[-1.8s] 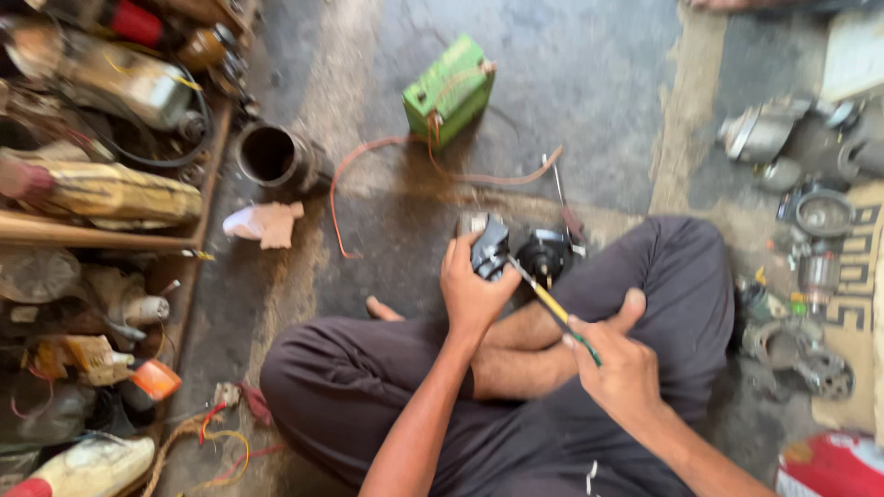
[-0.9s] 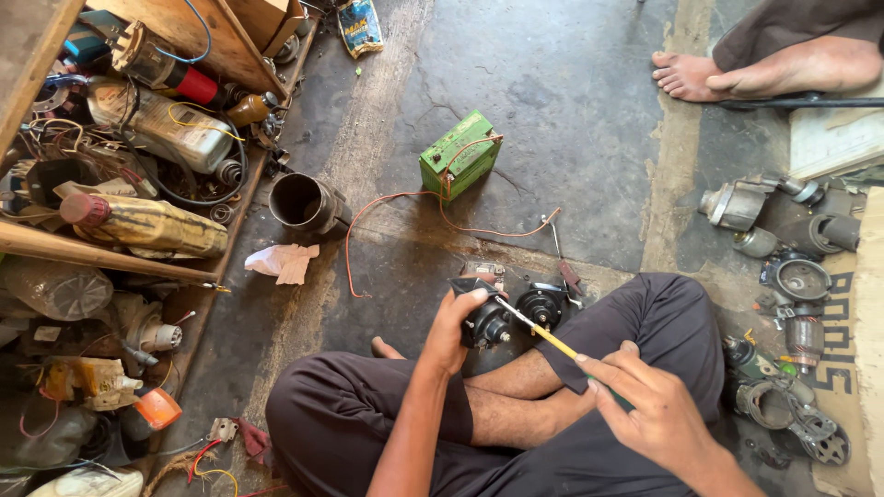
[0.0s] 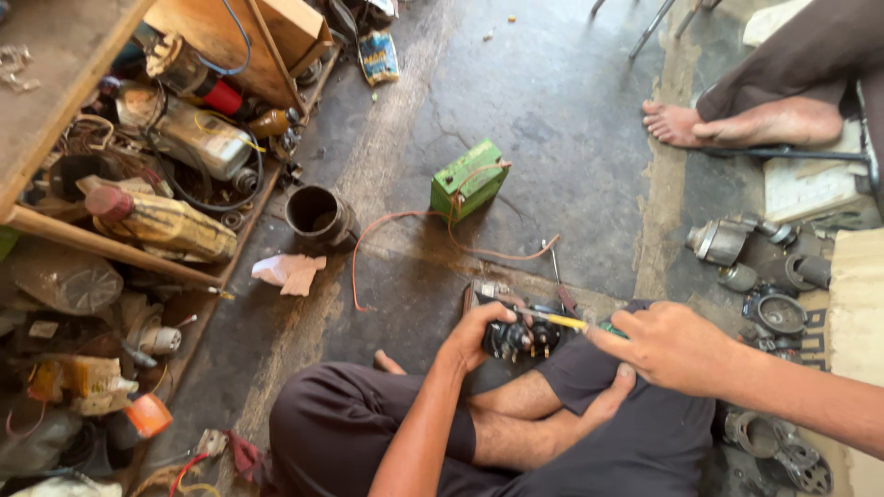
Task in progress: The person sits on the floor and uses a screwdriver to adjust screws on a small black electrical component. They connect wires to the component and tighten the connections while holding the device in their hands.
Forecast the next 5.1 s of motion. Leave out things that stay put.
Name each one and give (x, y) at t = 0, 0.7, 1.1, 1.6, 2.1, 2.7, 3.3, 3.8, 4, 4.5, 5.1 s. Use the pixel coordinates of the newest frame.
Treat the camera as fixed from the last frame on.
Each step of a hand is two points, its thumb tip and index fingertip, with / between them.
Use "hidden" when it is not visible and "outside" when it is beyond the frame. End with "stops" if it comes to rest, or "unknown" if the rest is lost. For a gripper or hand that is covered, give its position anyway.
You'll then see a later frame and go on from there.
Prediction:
green and yellow screwdriver: (568, 323) (576, 312) (579, 315) (585, 318) (588, 325) (601, 334) (570, 355) (575, 354) (572, 348) (589, 357) (596, 383)
left hand: (506, 313)/(522, 302) (509, 311)/(522, 303) (511, 306)/(524, 297) (513, 310)/(527, 313) (514, 310)/(528, 310) (493, 276)/(518, 303) (492, 276)/(518, 303) (499, 279)/(521, 306) (505, 283)/(523, 309) (517, 290)/(531, 315) (527, 298)/(534, 319)
right hand: (633, 362)/(585, 329) (607, 325)/(602, 312) (623, 344)/(603, 309) (611, 332)/(604, 323) (597, 329)/(600, 326) (628, 348)/(616, 345) (599, 378)/(590, 350) (607, 381)/(596, 349) (619, 376)/(611, 349) (623, 385)/(636, 361) (623, 393)/(620, 410)

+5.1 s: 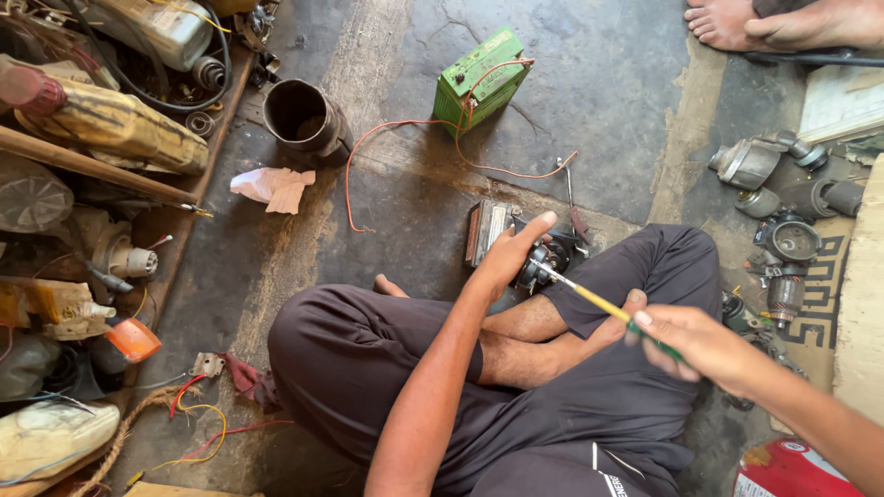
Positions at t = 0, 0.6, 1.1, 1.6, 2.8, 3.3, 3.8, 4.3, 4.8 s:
green and yellow screwdriver: (610, 308) (605, 302) (603, 298) (605, 301) (597, 300) (601, 298) (598, 309) (597, 309) (589, 321)
right hand: (639, 318)/(632, 334) (632, 329)/(634, 324) (633, 336)/(662, 319) (635, 335)/(645, 323) (623, 340)/(635, 316) (629, 336)/(641, 317) (626, 328)/(631, 317) (618, 326)/(607, 339) (618, 338)/(605, 337)

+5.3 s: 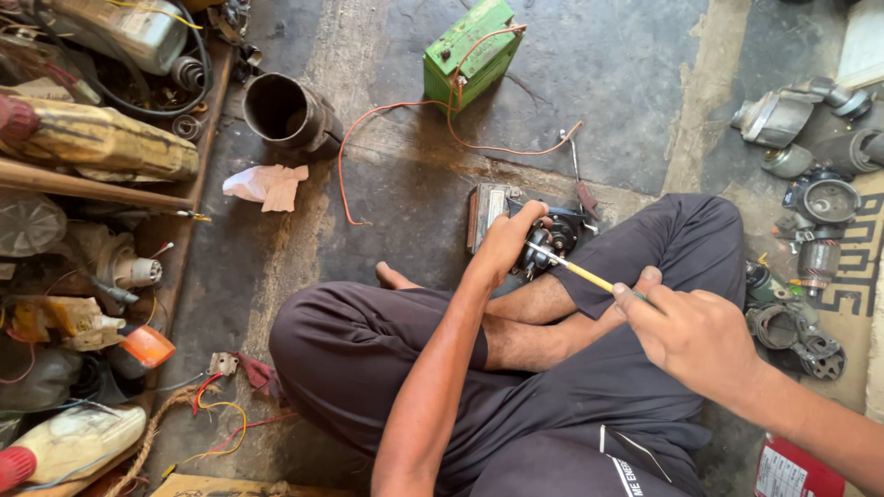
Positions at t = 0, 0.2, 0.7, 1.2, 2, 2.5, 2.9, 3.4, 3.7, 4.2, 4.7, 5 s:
green and yellow screwdriver: (597, 280) (604, 286) (632, 234) (616, 123) (624, 116) stops
round black electric horn: (533, 247) (536, 248) (499, 221) (484, 219) (588, 316) (592, 310) (576, 311) stops
orange wire: (493, 148) (493, 148) (493, 148) (493, 148) (557, 156) (638, 149) (621, 156) (559, 145) (533, 140) (517, 142) stops
left hand: (541, 206)/(550, 228) (543, 209)/(551, 230) (485, 177)/(514, 189) (437, 181)/(489, 175) (587, 310)/(572, 284) (572, 289)/(567, 272) (626, 297)/(622, 284) (583, 239)/(583, 236) (549, 228)/(554, 230) (540, 223)/(545, 224) stops
right hand: (634, 318)/(616, 289) (626, 313)/(630, 296) (659, 267)/(647, 262) (616, 168)/(630, 144) (655, 165)/(638, 154) (679, 275)/(666, 269) (633, 300)/(627, 286) (597, 248)/(595, 220) (572, 240)/(566, 230) (563, 248)/(575, 223) (554, 245)/(549, 233) (568, 246)/(579, 223)

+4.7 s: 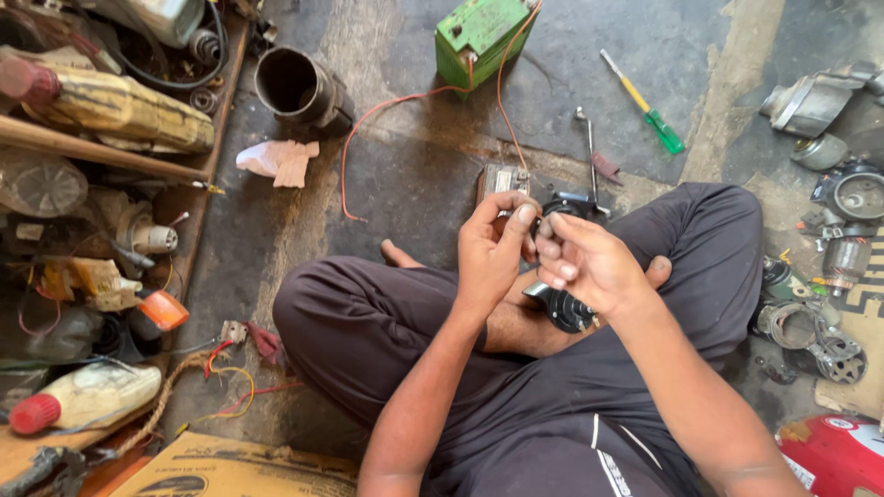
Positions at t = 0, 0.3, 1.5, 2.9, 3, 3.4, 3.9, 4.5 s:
orange wire: (510, 128) (514, 129) (507, 127) (519, 118) (518, 120) (524, 116) (530, 102) (540, 117)
left hand: (532, 208)/(536, 207) (536, 212)/(538, 207) (542, 216)/(539, 210) (551, 220)/(550, 215) (551, 222)/(550, 218) (565, 227)/(567, 200) (576, 239)/(591, 229) (582, 241)/(592, 223)
right hand: (544, 235)/(541, 222) (555, 237)/(566, 214) (553, 237)/(562, 225) (578, 241)/(578, 234) (575, 246)/(578, 239) (574, 228)/(560, 239) (585, 235)/(584, 256) (587, 244)/(590, 229)

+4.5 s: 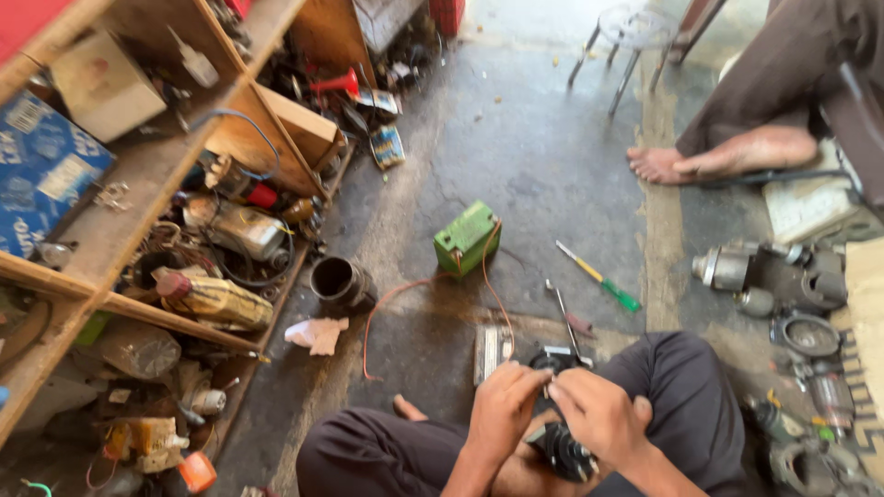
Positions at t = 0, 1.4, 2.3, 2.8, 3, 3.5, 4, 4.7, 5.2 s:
green battery: (468, 239) (465, 243) (512, 302) stops
orange wire: (497, 298) (512, 340) (553, 395) (509, 356) (510, 333) (503, 383) (518, 334) (512, 359) (522, 359)
left hand: (544, 388)/(546, 371) (531, 442)/(537, 432) outside (532, 408)/(534, 401) (533, 411)/(533, 405) (538, 412)/(538, 408) (546, 417)/(547, 413) (539, 414)/(539, 409) (578, 409)/(576, 395)
right hand: (554, 393)/(554, 380) (498, 252)/(469, 222) (541, 328)/(524, 285) (569, 355)/(576, 346) (519, 328)/(531, 317) (484, 311)/(502, 253) (692, 295)/(669, 314) (725, 393)/(753, 368) (583, 437)/(568, 407)

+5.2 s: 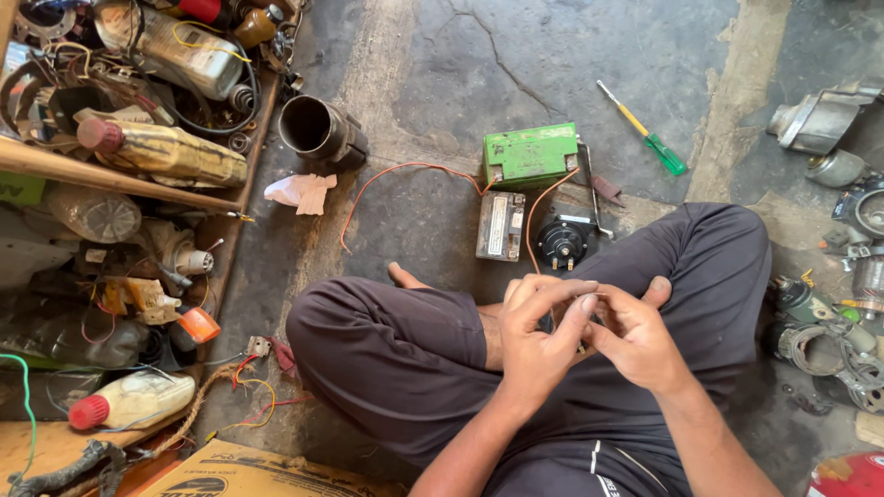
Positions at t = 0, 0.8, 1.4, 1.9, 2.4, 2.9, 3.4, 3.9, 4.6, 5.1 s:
round black electric horn: (576, 322) (579, 329) (560, 315) (538, 297) (538, 299) (543, 300) (545, 301) (550, 305) (557, 308) (558, 308)
orange wire: (529, 239) (677, 288) (667, 288) (517, 237) (508, 238) (508, 238) (518, 235) stops
left hand: (587, 303)/(588, 287) (578, 302)/(574, 276) (583, 341)/(559, 273) (557, 318)/(514, 266) (553, 317)/(512, 268) (554, 320)/(529, 268) (559, 319)/(558, 285) (564, 321)/(569, 289) stops
right hand: (586, 323)/(575, 291) (872, 292)/(852, 310) (865, 290)/(862, 291) (599, 314)/(596, 325) (580, 309)/(578, 321) (575, 306)/(578, 318) (575, 304)/(578, 305) (582, 310)/(580, 308) (584, 303)/(584, 305) (582, 302)/(585, 301)

